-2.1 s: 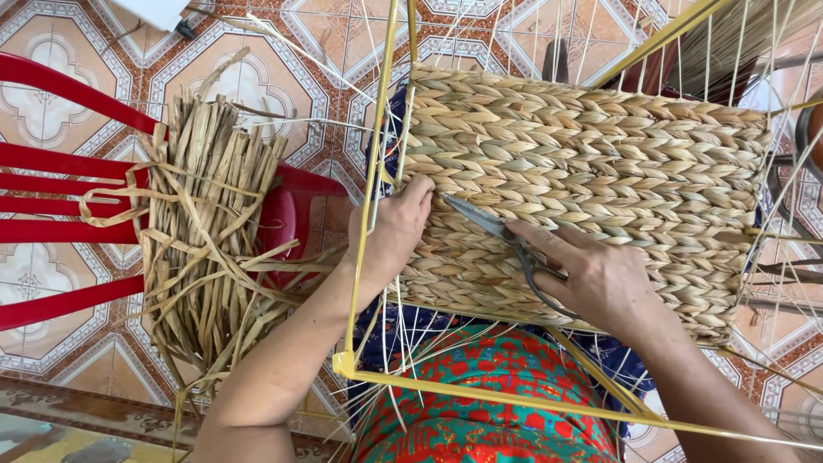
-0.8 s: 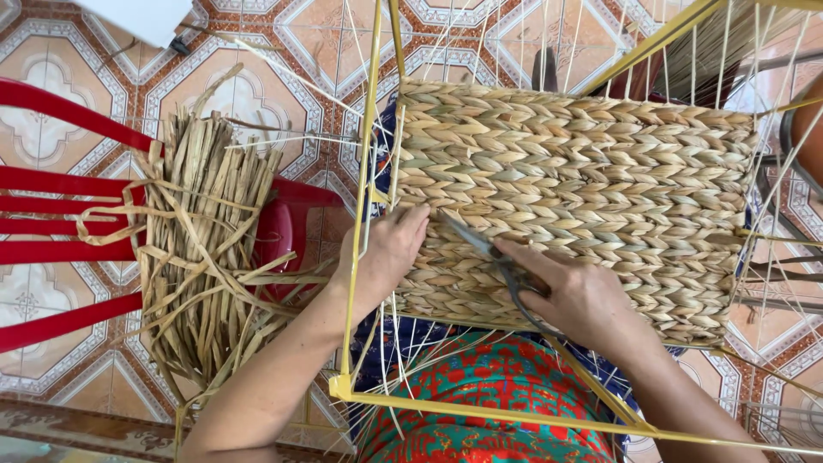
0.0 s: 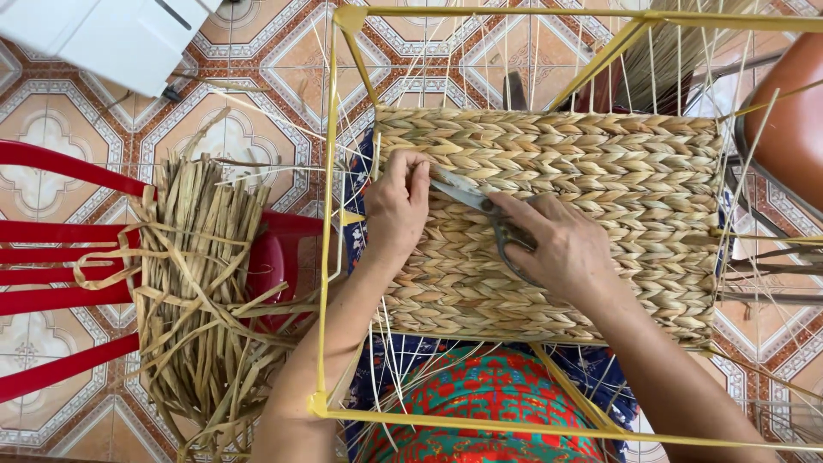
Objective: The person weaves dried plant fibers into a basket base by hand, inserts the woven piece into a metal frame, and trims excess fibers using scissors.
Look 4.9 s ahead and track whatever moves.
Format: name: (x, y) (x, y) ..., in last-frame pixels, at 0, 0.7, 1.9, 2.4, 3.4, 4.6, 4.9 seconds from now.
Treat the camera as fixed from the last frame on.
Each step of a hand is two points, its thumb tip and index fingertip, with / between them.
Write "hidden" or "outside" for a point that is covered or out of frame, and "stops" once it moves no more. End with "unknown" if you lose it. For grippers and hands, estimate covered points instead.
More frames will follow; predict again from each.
metal scissors: (492, 208) (595, 216) (565, 275) (547, 279) (576, 294) (550, 293) (530, 290)
left hand: (424, 162)/(421, 162) (433, 173)/(438, 181) (470, 242)/(464, 233) (472, 251)/(466, 245) (487, 276)/(480, 258) (464, 278)/(455, 270) (455, 275)/(450, 266)
right hand: (507, 247)/(495, 191) (584, 258)/(606, 204) (579, 316)/(569, 261) (573, 320)/(550, 264) (601, 334)/(578, 276) (584, 333)/(547, 272) (563, 329)/(526, 269)

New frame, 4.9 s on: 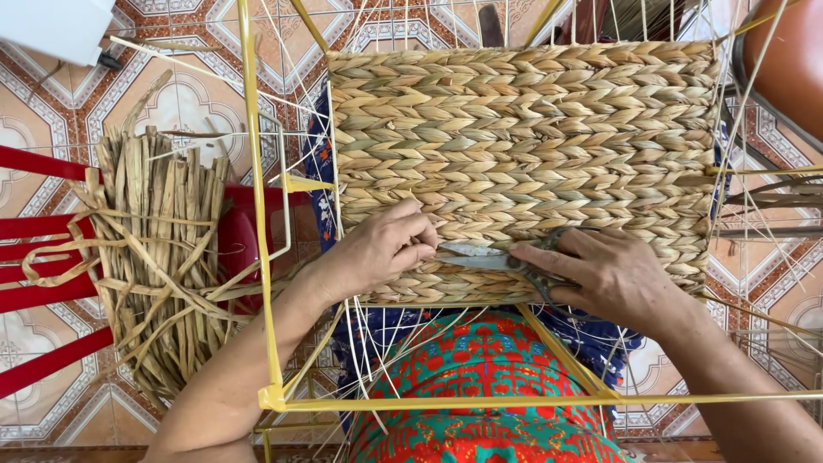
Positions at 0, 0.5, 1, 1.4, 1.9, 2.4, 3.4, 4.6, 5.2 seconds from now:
metal scissors: (514, 262) (511, 263) (554, 261) (522, 259) (600, 245) (634, 316) (632, 303) (658, 310) (642, 273)
short dried fiber offcuts: hidden hidden hidden hidden hidden (561, 268) (419, 282) hidden hidden
left hand: (434, 255)/(428, 245) (436, 240)/(427, 234) (463, 257)/(456, 248) (454, 247)/(452, 240) (466, 233)/(465, 229) (550, 272)/(543, 258) (403, 276)/(401, 274) (276, 288)/(243, 183) (617, 178)/(625, 182)
right hand: (550, 298)/(509, 241) (546, 303)/(503, 247) (582, 301)/(555, 239) (553, 301)/(512, 242) (609, 288)/(606, 239) (636, 356)/(642, 304) (624, 343)/(646, 291) (637, 314)/(668, 276) (624, 290)/(649, 258)

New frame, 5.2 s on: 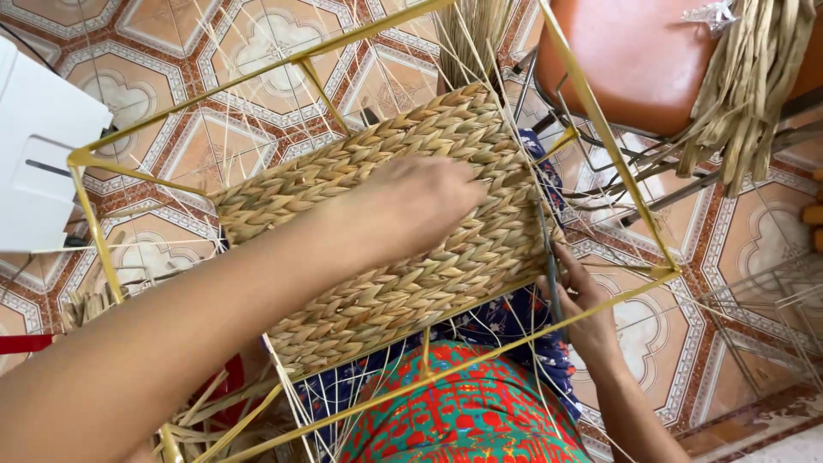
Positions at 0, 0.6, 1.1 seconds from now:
metal scissors: (552, 264) (541, 253) (529, 234)
left hand: (451, 204)/(461, 204) (511, 169)/(500, 170) (510, 164)/(504, 162)
right hand: (541, 284)/(555, 249) (527, 293)/(553, 245) (527, 275)/(538, 229)

